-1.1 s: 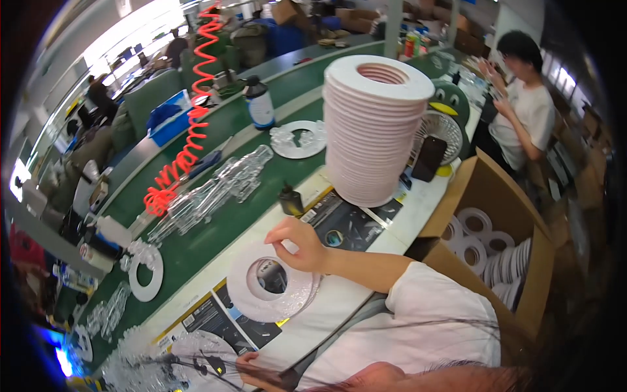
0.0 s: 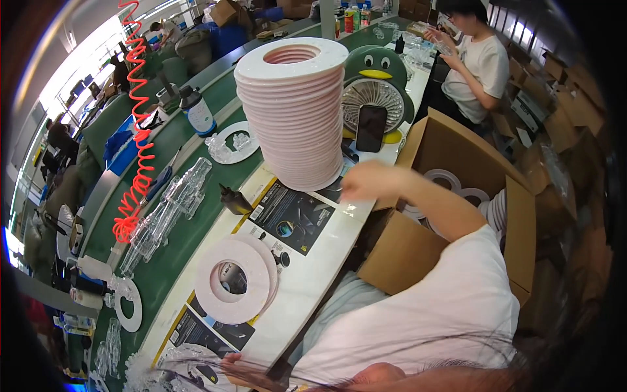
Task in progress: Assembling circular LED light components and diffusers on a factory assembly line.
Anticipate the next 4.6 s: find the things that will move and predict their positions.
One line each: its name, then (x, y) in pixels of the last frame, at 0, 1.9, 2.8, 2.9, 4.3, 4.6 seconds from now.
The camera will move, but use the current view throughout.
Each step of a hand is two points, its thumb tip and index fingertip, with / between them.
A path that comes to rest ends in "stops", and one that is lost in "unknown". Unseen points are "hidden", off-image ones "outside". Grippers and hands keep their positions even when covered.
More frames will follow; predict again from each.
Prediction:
right hand: (346, 202)/(353, 198) (372, 133)/(383, 139) (369, 149)/(384, 148) (379, 150)/(392, 149) (396, 143)/(367, 143) (397, 148)/(367, 152)

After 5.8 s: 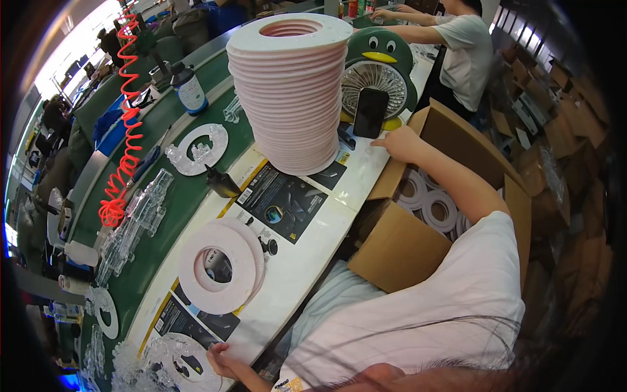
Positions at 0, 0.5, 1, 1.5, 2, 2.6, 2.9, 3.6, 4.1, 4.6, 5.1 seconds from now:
left hand: (210, 352)/(222, 349) (214, 353)/(226, 349) (216, 354)/(231, 347) (224, 345)/(238, 343) (223, 343)/(234, 339) stops
right hand: (391, 146)/(369, 141) (340, 185)/(341, 179) (337, 178)/(342, 174) (340, 171)/(344, 169) (343, 169)/(347, 169) (344, 168)/(347, 168) (344, 169)/(348, 167) (336, 183)/(340, 180) stops

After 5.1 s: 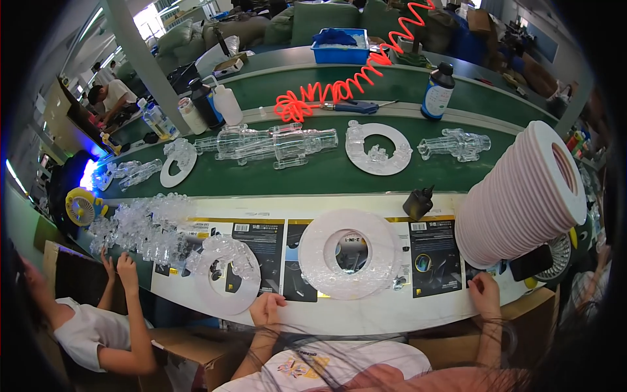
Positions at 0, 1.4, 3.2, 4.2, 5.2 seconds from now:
long clear plastic housing: (292, 146) (274, 150) (259, 164) (243, 165) (243, 165)
left hand: (272, 296)/(282, 301) (279, 304)/(290, 307) (280, 303)/(291, 305) (283, 303)/(278, 302) (256, 308)/(241, 291)
right hand: (471, 284)/(475, 285) (319, 145)/(307, 124) (299, 169)/(287, 142) (335, 261)/(305, 232) (358, 306)/(340, 288)

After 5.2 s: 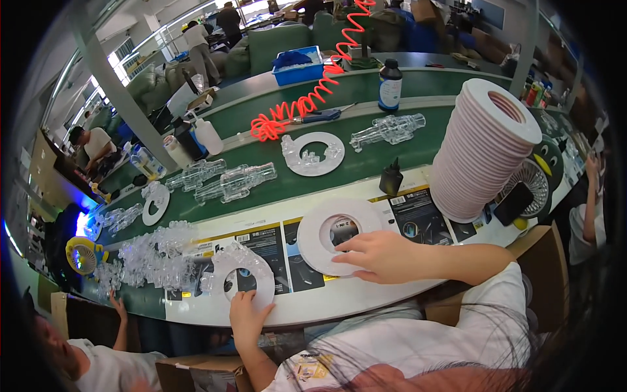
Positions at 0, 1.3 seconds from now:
left hand: (271, 307)/(254, 295) (245, 316)/(243, 309)
right hand: (359, 272)/(340, 259) (287, 313)/(272, 301)

